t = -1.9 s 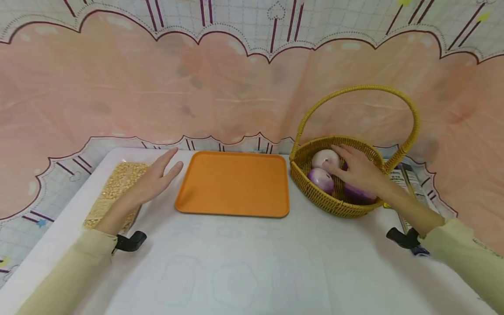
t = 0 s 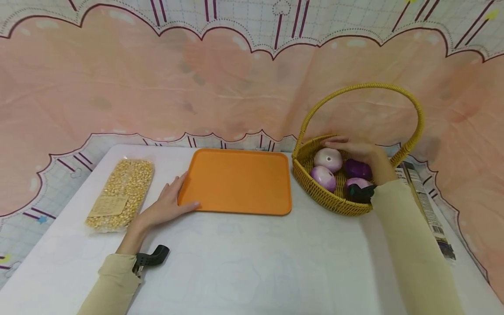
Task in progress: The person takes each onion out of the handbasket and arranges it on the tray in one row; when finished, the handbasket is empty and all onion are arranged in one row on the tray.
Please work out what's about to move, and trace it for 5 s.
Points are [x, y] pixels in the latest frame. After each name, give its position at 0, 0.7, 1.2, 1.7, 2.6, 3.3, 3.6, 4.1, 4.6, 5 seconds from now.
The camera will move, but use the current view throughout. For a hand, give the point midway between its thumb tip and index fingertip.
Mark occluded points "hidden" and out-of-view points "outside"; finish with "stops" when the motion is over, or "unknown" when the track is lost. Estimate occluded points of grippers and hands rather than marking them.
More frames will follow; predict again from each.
pale pinkish-white onion: [328, 160] [324, 161] [323, 161] [323, 161] [329, 153] [335, 160] [326, 170] [300, 171] [255, 164] [220, 155]
right hand: [318, 144] [312, 157] [310, 160] [310, 159] [315, 152] [320, 158] [314, 169] [288, 169] [244, 153] [212, 148]

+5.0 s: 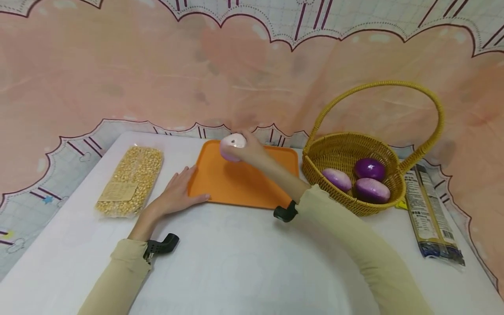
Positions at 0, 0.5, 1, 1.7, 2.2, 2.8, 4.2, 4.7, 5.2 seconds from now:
pale pinkish-white onion: [233, 147] [212, 140] [208, 142] [209, 140] [217, 146] stops
right hand: [224, 140] [202, 133] [200, 135] [202, 133] [229, 151] [318, 186] [336, 158] [329, 164] [323, 159]

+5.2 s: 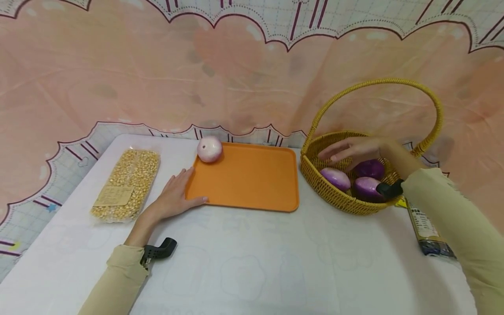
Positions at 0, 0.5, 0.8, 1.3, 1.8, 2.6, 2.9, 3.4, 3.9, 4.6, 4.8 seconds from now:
light purple onion: [335, 179] [335, 179] [333, 179] [330, 173] [326, 166] [332, 157] [342, 155] [350, 164] [340, 175] [276, 170] [264, 162]
right hand: [321, 159] [321, 162] [318, 169] [316, 164] [313, 159] [315, 151] [325, 149] [337, 159] [328, 174] [260, 164] [249, 158]

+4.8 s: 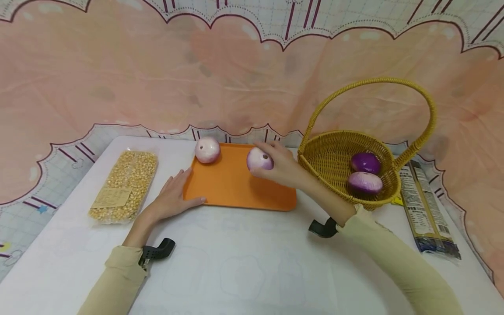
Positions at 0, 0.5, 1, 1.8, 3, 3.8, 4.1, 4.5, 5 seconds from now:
light purple onion: [260, 161] [235, 148] stops
right hand: [246, 157] [223, 147] [221, 147] [220, 145] [290, 170] [322, 155] [337, 145] [344, 143] [348, 144]

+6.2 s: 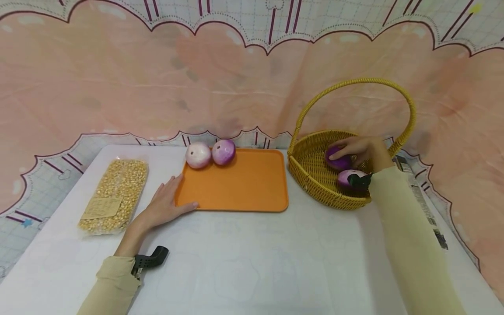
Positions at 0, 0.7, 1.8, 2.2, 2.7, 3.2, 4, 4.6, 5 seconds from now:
dark purple onion: [339, 158] [335, 156] [335, 157] [339, 149] [335, 136] [313, 157] [280, 165] [265, 160] [255, 156]
right hand: [323, 154] [318, 153] [319, 153] [317, 148] [314, 142] [291, 160] [261, 162] [251, 155] [246, 152]

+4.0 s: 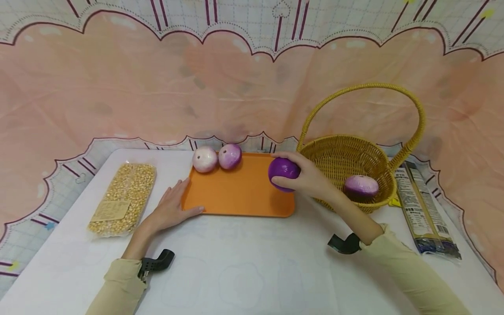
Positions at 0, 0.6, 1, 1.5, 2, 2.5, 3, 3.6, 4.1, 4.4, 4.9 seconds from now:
dark purple onion: [284, 174] [272, 169] [263, 165] [260, 156] [255, 154] [252, 156] stops
right hand: [267, 167] [257, 160] [252, 157] [247, 149] [242, 151] [239, 154] [239, 154] [239, 153] [239, 154] [240, 152] [243, 147]

